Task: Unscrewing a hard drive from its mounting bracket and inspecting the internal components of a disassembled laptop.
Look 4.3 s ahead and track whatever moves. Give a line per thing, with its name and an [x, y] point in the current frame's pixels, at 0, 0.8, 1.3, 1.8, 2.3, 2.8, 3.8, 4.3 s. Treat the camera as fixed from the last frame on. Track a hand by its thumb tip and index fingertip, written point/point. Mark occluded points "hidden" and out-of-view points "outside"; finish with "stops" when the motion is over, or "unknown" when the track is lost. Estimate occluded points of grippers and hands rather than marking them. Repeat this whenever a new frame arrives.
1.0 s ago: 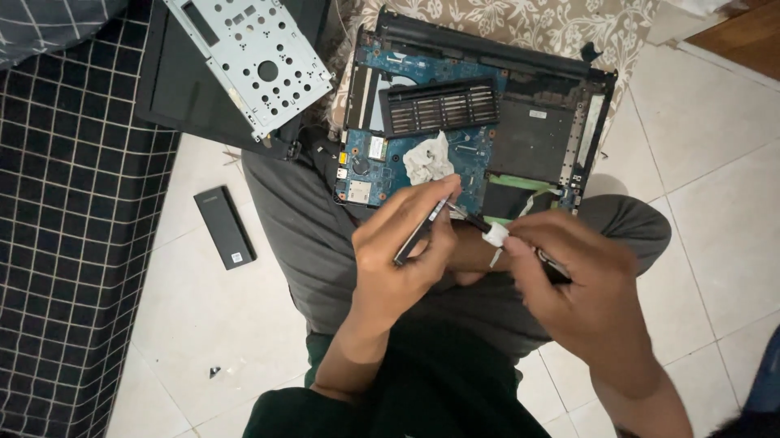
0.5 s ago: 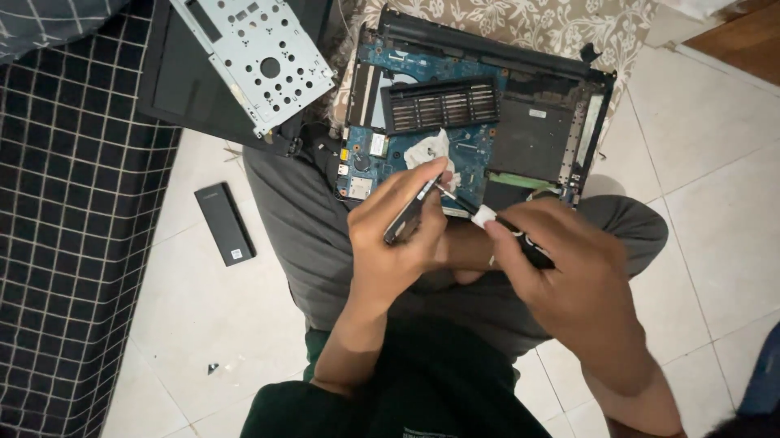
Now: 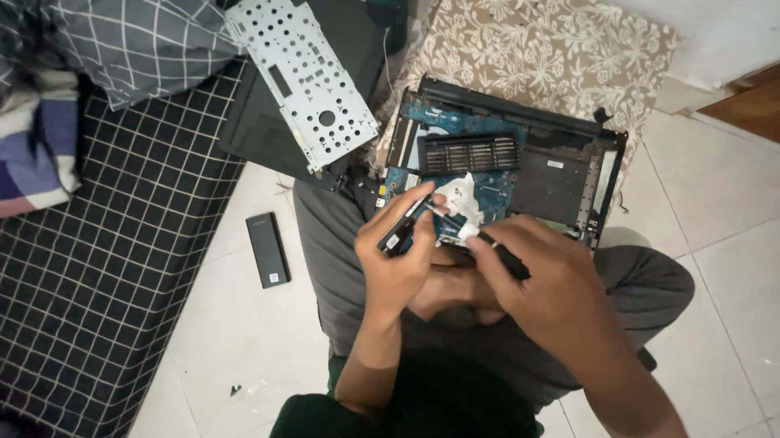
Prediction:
hard drive with mounting bracket: [405, 227] [418, 278] [408, 262] [431, 254] [449, 237] [489, 249] [472, 236] [468, 236]
black and white screwdriver: [480, 240] [503, 279] [492, 273] [491, 266] [489, 260] [566, 249] [572, 225] [574, 230]
left hand: [425, 212]/[433, 187] [436, 254]/[444, 232] [433, 243]/[437, 219] [455, 238]/[466, 215] [457, 233]/[479, 200] [500, 249]/[526, 223] [479, 221]/[510, 203] [473, 220]/[504, 199]
right hand: [475, 249]/[480, 238] [508, 279]/[497, 274] [483, 283]/[482, 257] [478, 283]/[461, 245] [485, 271]/[479, 225] [569, 254]/[570, 206] [565, 233]/[560, 201] [569, 236]/[562, 205]

